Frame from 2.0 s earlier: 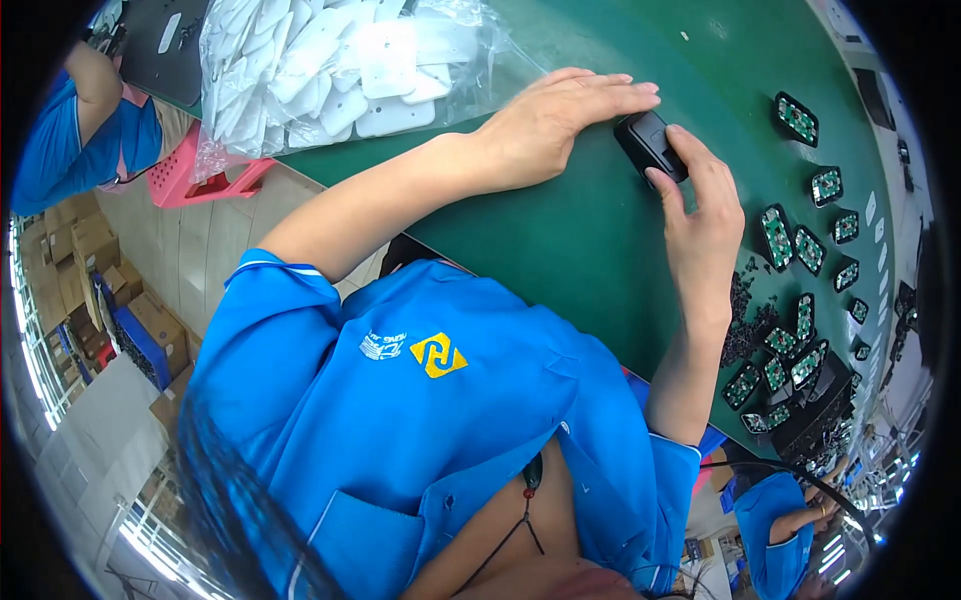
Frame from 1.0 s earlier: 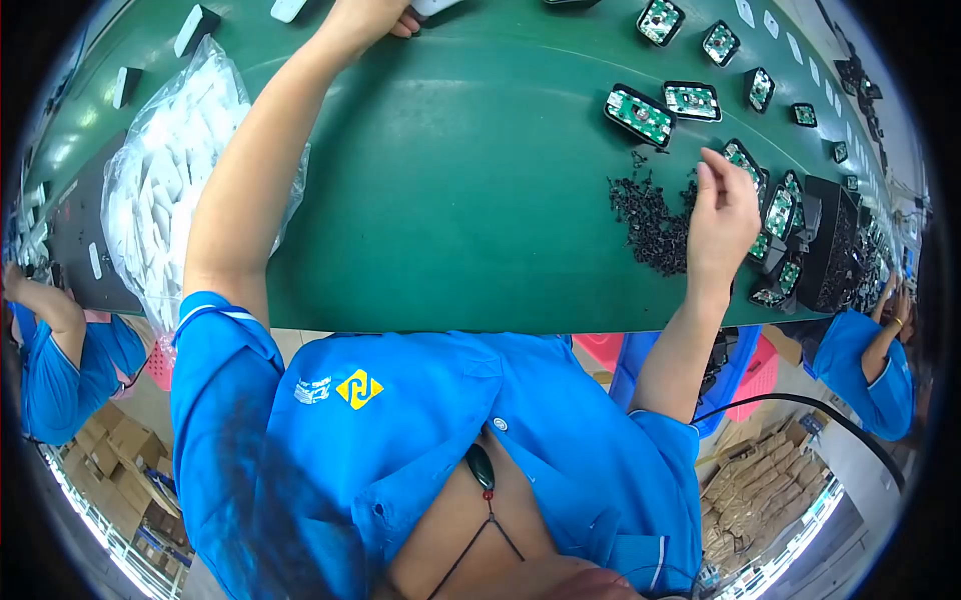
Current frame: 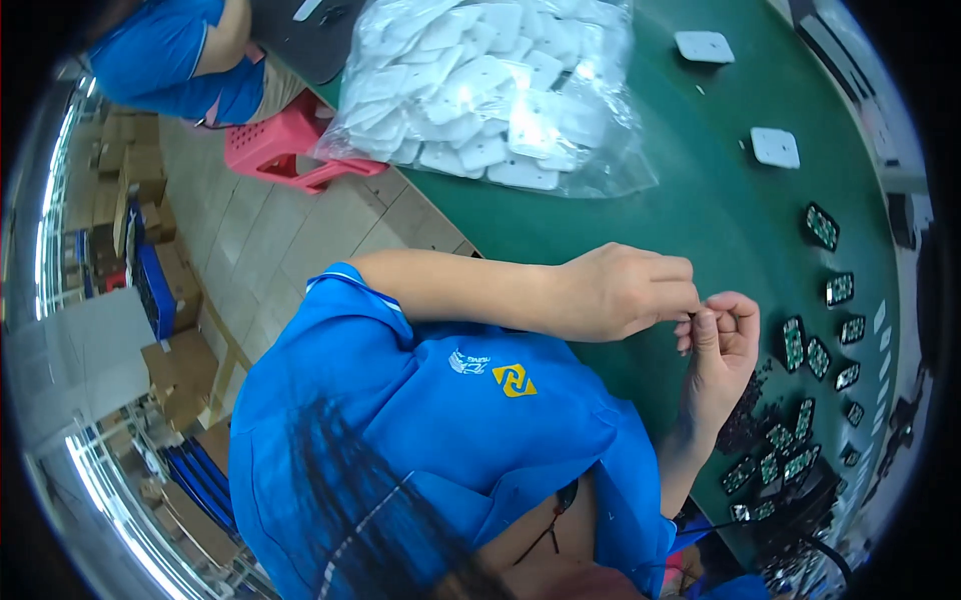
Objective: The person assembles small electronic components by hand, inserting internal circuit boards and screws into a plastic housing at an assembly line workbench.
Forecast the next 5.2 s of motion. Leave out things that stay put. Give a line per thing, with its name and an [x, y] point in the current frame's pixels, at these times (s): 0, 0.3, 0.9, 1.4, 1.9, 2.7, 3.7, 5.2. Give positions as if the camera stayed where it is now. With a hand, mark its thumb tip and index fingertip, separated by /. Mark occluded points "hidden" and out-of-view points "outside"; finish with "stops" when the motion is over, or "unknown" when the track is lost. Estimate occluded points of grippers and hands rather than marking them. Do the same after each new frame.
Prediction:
black housing with circuit board: [820, 226] [820, 226] [820, 226] [820, 226] [820, 226] [820, 226] [820, 226] [746, 310]
white plastic cover plate: hidden hidden hidden hidden [662, 203] [715, 283] [703, 297] [715, 250]
small black plastic pin: hidden [665, 262] [683, 267] [695, 284] [699, 286] [707, 284] hidden hidden
left hand: [671, 316]/[688, 307] [653, 282]/[650, 270] [568, 91]/[542, 63] [538, 64]/[531, 56] [651, 183]/[647, 180] [695, 292]/[705, 280] [695, 295]/[694, 292] [686, 266]/[718, 232]
right hand: [699, 308]/[710, 298] [669, 276]/[674, 270] [694, 274]/[695, 269] [703, 290]/[704, 286] [704, 296]/[709, 293] [705, 293]/[712, 302] [697, 303]/[708, 305] [735, 322]/[763, 303]

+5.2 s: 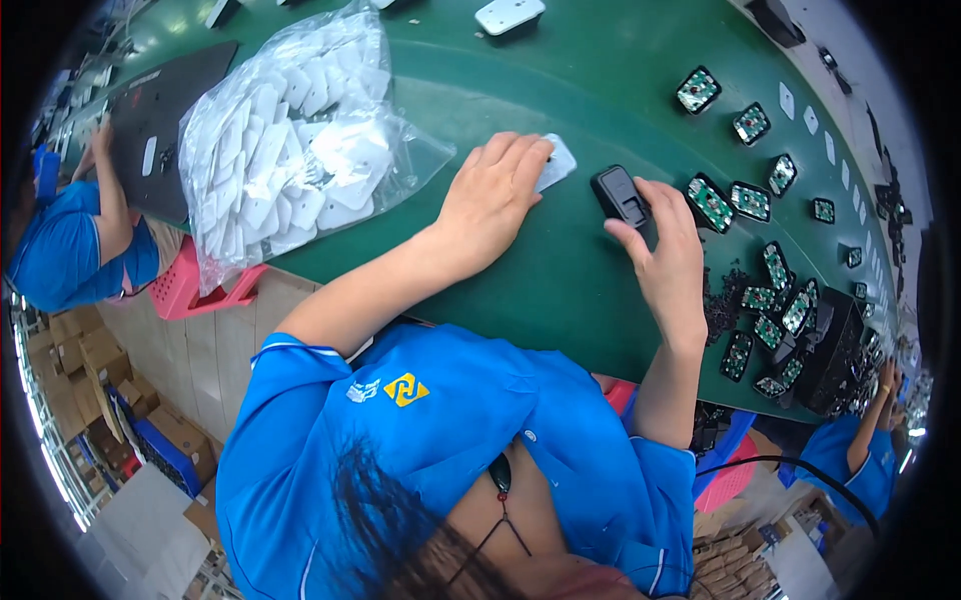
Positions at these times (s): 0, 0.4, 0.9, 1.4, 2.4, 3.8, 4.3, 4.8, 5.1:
black housing with circuit board: [622, 199] [553, 176] [523, 176] [540, 170] [588, 50] [561, 45] stops
white plastic cover plate: [553, 162] [524, 179] hidden hidden [585, 34] [555, 29] stops
left hand: [537, 195]/[543, 143] [510, 178]/[550, 127] [493, 192]/[540, 161] [530, 195]/[549, 148] [557, 30]/[528, 8] [294, 112]/[279, 96] [531, 209]/[539, 210] [556, 230]/[561, 224] [560, 222]/[556, 221]
right hand: [625, 218]/[644, 181] [593, 202]/[593, 160] [568, 200]/[556, 160] [578, 186]/[567, 147] [707, 255]/[714, 252] [694, 238]/[693, 229] [577, 223]/[590, 220] [572, 223]/[584, 230] [590, 222]/[617, 206]

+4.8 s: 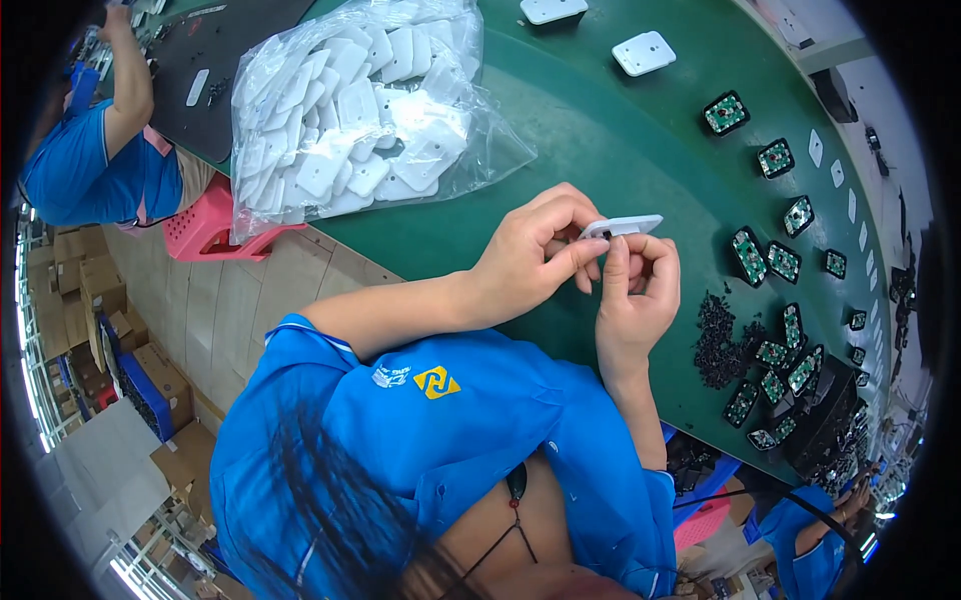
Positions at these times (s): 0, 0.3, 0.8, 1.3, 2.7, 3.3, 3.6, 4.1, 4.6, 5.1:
black housing with circuit board: [725, 112] [725, 112] [725, 112] [725, 112] [595, 213] [604, 211] [620, 189] [675, 117] [681, 126] [659, 107]
white plastic cover plate: [622, 226] [622, 227] [621, 258] [585, 202] hidden hidden [620, 207] [684, 100] [682, 108] [661, 87]
small black plastic pin: [605, 234] [613, 233] [594, 213] [577, 197] hidden hidden hidden hidden hidden hidden
left hand: [596, 241]/[601, 236] [600, 235]/[597, 233] [598, 258]/[597, 254] [581, 169]/[585, 169] [548, 205]/[594, 171] [562, 233]/[590, 190] [575, 190]/[589, 156] [659, 78]/[650, 90] [661, 109]/[650, 76] [401, 121]/[404, 100]
right hand: [611, 238]/[621, 247] [628, 241]/[656, 230] [614, 260]/[632, 250] [703, 149]/[713, 120] [625, 238]/[623, 200] [625, 231]/[619, 193] [651, 237]/[670, 207] [736, 314]/[740, 312] [721, 289]/[725, 290] [699, 247]/[699, 236]

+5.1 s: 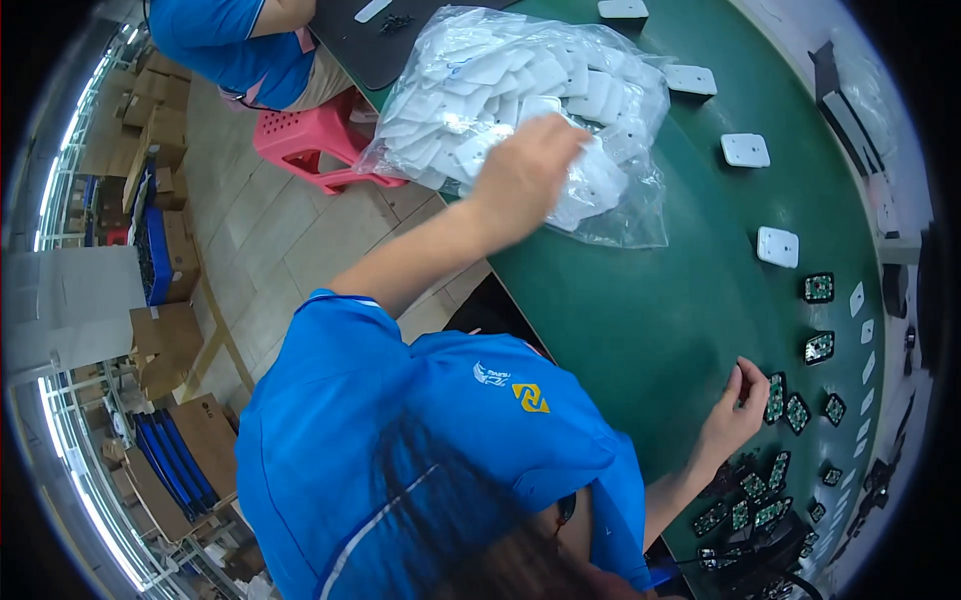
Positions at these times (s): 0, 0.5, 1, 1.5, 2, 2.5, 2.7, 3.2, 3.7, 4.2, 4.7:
white plastic cover plate: hidden [543, 136] [644, 215] [693, 339] [719, 313] [715, 332] [717, 325] [727, 329] [726, 340] [716, 337] [704, 351]
small black plastic pin: hidden [742, 277] [726, 279] [715, 321] [725, 334] [704, 332] [706, 330] [712, 328] [710, 339] [707, 341] hidden
left hand: [576, 157]/[587, 142] [546, 144]/[534, 109] [636, 211]/[635, 202] [695, 323]/[698, 297] [691, 301]/[688, 303] [688, 330]/[697, 320] [688, 328]/[696, 319] [694, 325]/[698, 324] [693, 341]/[701, 338] [692, 338]/[691, 334] [685, 344]/[686, 342]
right hand: [741, 371]/[744, 363] [746, 280]/[748, 280] [725, 294]/[734, 290] [702, 330]/[711, 328] [713, 341]/[722, 344] [695, 341]/[704, 349] [696, 340]/[703, 345] [705, 339]/[710, 344] [704, 341]/[711, 354] [703, 348]/[717, 355] [693, 352]/[705, 351]

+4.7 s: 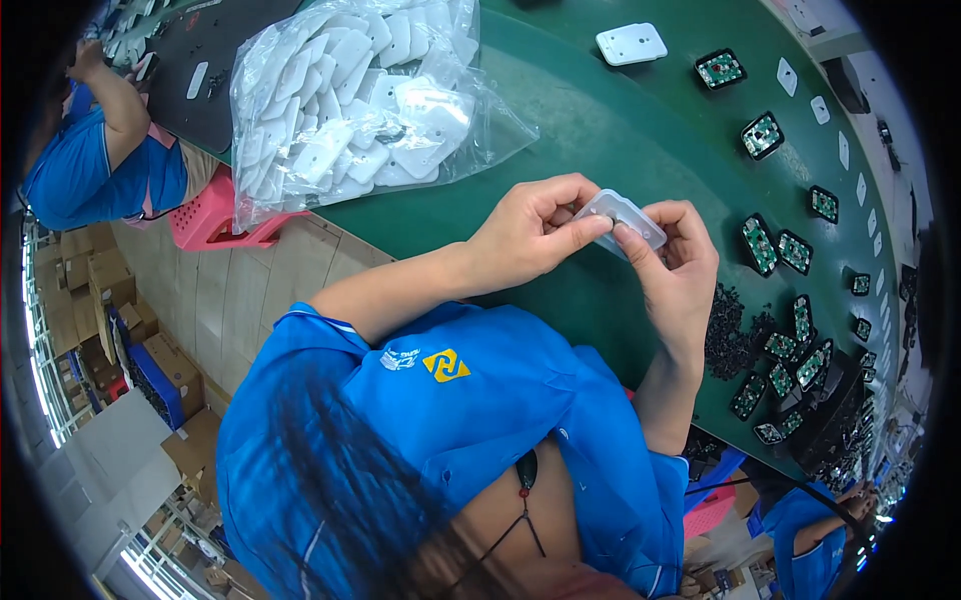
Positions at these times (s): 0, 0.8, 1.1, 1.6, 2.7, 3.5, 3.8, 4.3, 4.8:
black housing with circuit board: [719, 69] [698, 59] [694, 110] [668, 204] [675, 226] [621, 171] [617, 172] [657, 164] [667, 0]
white plastic cover plate: [620, 222] [595, 165] [593, 146] [584, 161] [584, 161] [596, 178] [624, 107] [649, 30] outside
clear bag of white plates: [356, 105] [356, 105] [356, 105] [356, 109] [335, 67] stops
left hand: [600, 225]/[606, 221] [593, 142]/[592, 132] [613, 192]/[597, 127] [373, 19]/outside [592, 212]/[570, 142] [580, 169]/[621, 137] [568, 172]/[619, 156] [610, 164]/[634, 128] outside
right hand: [619, 229]/[634, 222] [703, 67]/[695, 40] [697, 107]/[695, 86] [652, 206]/[675, 174] [677, 243]/[701, 212] [644, 195]/[649, 157] [639, 191]/[637, 156] [654, 167]/[663, 135] [760, 217]/[769, 190]

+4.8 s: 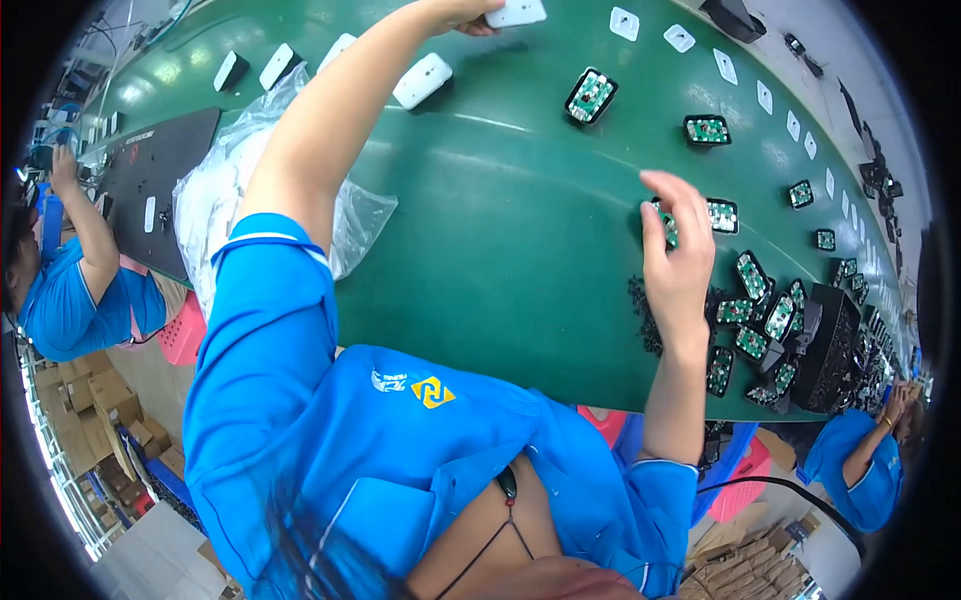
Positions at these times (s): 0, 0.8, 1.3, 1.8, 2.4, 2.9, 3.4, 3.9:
black housing with circuit board: [517, 26] [503, 25] [493, 26] stops
white plastic cover plate: [515, 11] [489, 9] stops
black housing with circuit board: [590, 94] [652, 112] [722, 92] [707, 37] [627, 43] [620, 48] [612, 50] [613, 41]
white plastic cover plate: [623, 22] [623, 22] [623, 22] [620, 33] [615, 50] [615, 55] [615, 50] [616, 46]
left hand: [490, 7]/[491, 13] [616, 44]/[610, 51] [655, 29]/[628, 34] [614, 54]/[595, 29] [586, 46]/[615, 20] [582, 52]/[616, 35] [570, 48]/[610, 36] [600, 46]/[595, 30]
right hand: [645, 204]/[644, 174] [661, 122]/[658, 105] [716, 113]/[735, 86] [710, 48]/[715, 37] [640, 56]/[639, 36] [629, 58]/[623, 35] [623, 59]/[617, 39] [648, 60]/[654, 40]

